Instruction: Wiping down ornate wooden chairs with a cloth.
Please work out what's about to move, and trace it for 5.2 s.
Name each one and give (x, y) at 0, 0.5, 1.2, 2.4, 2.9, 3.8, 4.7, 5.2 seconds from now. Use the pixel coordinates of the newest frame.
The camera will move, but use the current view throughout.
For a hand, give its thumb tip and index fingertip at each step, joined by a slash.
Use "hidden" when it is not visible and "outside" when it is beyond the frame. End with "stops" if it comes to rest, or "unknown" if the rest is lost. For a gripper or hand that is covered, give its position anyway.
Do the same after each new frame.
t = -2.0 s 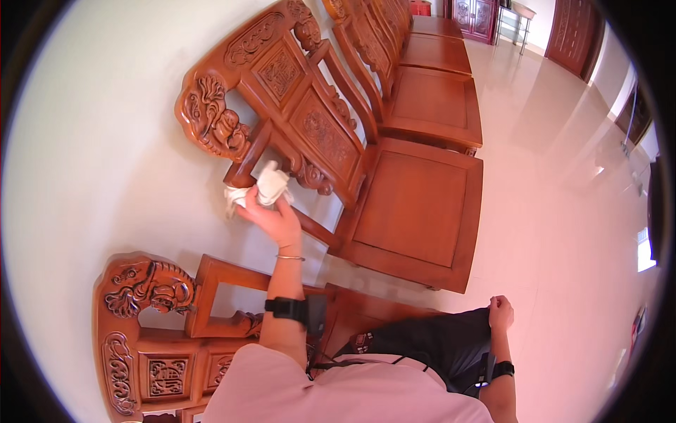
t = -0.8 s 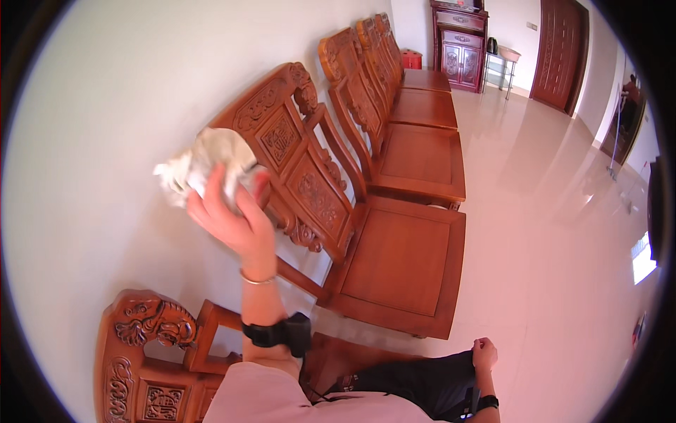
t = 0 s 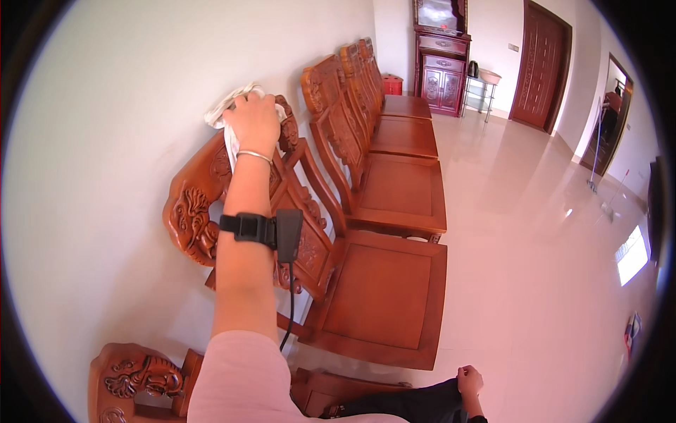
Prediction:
white cloth with red trim: (241, 110) (298, 128) (291, 153) (322, 236) (321, 164) (334, 229) (320, 272) (341, 310)
left hand: (268, 111)/(266, 106) (313, 140)/(313, 138) (310, 171)/(308, 172) (327, 244)/(324, 244) (320, 180)/(318, 179) (342, 239)/(344, 240) (321, 281)/(324, 281) (336, 319)/(342, 317)

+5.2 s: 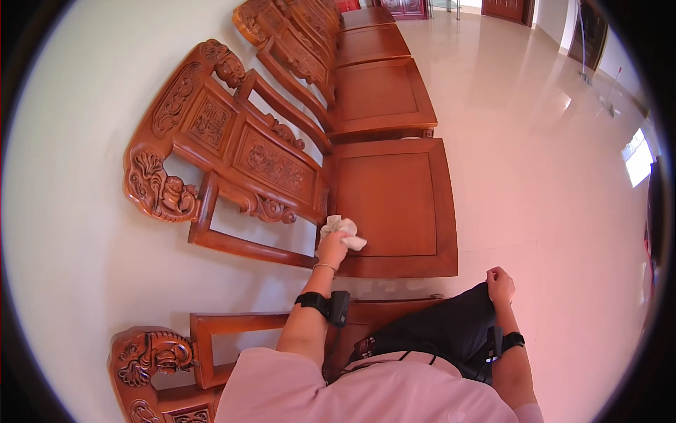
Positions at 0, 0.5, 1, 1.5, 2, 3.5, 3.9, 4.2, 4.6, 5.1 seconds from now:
white cloth with red trim: (342, 231) (245, 180) (346, 231) (401, 205) stops
left hand: (342, 242)/(348, 239) (257, 206)/(257, 188) (337, 233)/(345, 225) (374, 209)/(375, 203) (387, 219)/(387, 221) (409, 221)/(407, 217) (407, 225)/(406, 221) (409, 230)/(408, 227) (415, 235)/(414, 232) (419, 237)/(417, 235)
right hand: (490, 272)/(491, 274) (491, 273)/(492, 275) (490, 273)/(490, 274) (475, 261)/(471, 259) unknown

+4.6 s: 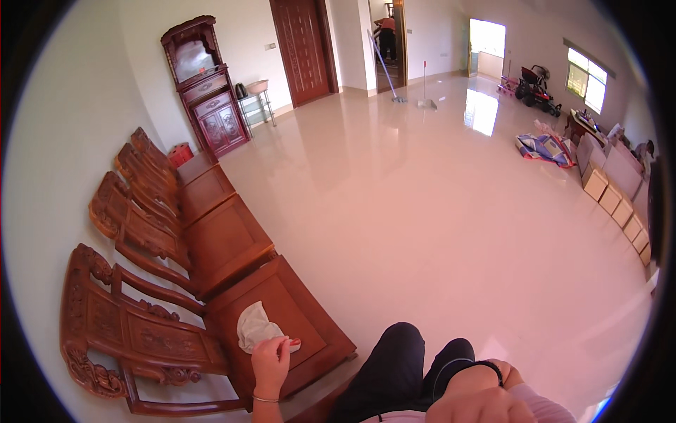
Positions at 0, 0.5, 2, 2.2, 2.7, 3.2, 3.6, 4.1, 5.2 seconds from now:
white cloth with red trim: (260, 328) (260, 328) (263, 329) (265, 328) (305, 344) (289, 301) (274, 282) (300, 312) (252, 358)
left hand: (288, 343)/(286, 341) (292, 343)/(290, 341) (270, 342)/(255, 332) (284, 338)/(263, 326) (333, 364)/(321, 348) (305, 302)/(296, 287) (290, 281)/(283, 267) (318, 336)/(313, 316) (259, 357)/(242, 348)
right hand: outside outside (382, 349)/(385, 342) (382, 352)/(383, 341) (379, 352)/(379, 338) (380, 354)/(378, 337) (381, 354)/(379, 338) (383, 350)/(381, 340) (392, 349)/(389, 343)

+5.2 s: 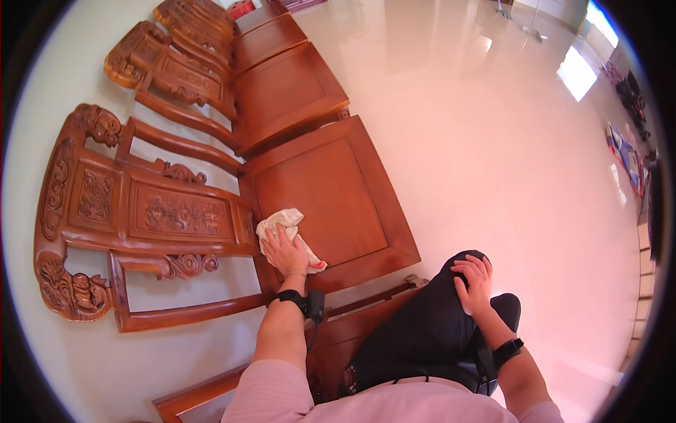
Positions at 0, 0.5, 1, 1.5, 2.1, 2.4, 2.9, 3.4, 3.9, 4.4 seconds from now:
white cloth with red trim: (286, 237) (288, 235) (289, 234) (287, 222) (341, 201) (353, 222) (363, 214) (364, 225) (327, 236) (332, 225)
left hand: (295, 237)/(277, 223) (297, 237)/(280, 223) (291, 234)/(278, 223) (263, 203)/(270, 197) (282, 205)/(289, 185) (304, 241)/(296, 232) (362, 206)/(350, 192) (343, 251)/(348, 248) (273, 237)/(270, 229) (342, 233)/(342, 220)
right hand: (457, 279)/(456, 270) (458, 277)/(457, 268) (456, 274)/(455, 267) (456, 273)/(456, 267) (455, 274)/(455, 267) (454, 273)/(453, 267) (451, 274)/(451, 267) (453, 273)/(453, 266) (451, 274)/(451, 267) (439, 272)/(440, 265)

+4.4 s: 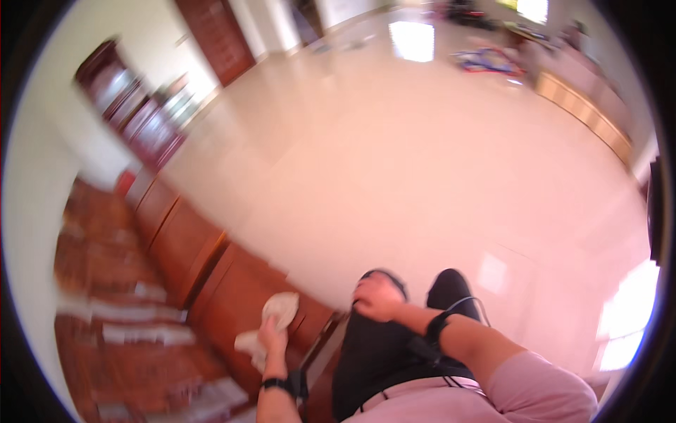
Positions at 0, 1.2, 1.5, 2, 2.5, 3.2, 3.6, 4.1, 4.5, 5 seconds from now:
white cloth with red trim: (270, 326) (297, 304) (310, 335) (333, 380) (337, 368) (411, 398) (398, 383) (382, 369) (427, 376) (419, 370)
left hand: (281, 327)/(275, 318) (311, 288)/(307, 279) (375, 266)/(371, 257) (373, 380)/(359, 381) (370, 371)/(351, 370) (379, 406)/(374, 390) (401, 383)/(370, 385) (401, 348)/(368, 347) (453, 374)/(437, 360) (441, 361)/(431, 344)
right hand: (357, 306)/(355, 301) (455, 295)/(463, 278) (491, 317)/(502, 301) (534, 341)/(522, 316) (528, 346)/(523, 318) (524, 340)/(524, 316) (528, 336)/(526, 315) stops

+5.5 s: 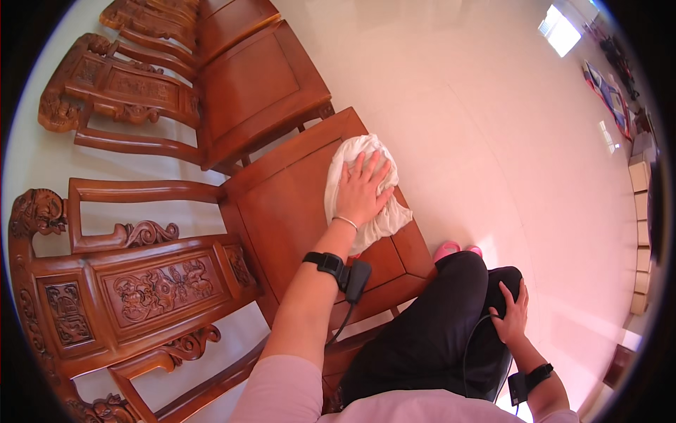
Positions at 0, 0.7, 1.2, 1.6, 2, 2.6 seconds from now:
white cloth with red trim: (365, 191) (260, 214) (251, 212) (260, 219) (294, 246) (297, 263)
left hand: (389, 189)/(387, 163) (264, 196)/(242, 190) (248, 186)/(220, 207) (269, 198)/(237, 201) (321, 240)/(288, 230) (319, 261)/(288, 242)

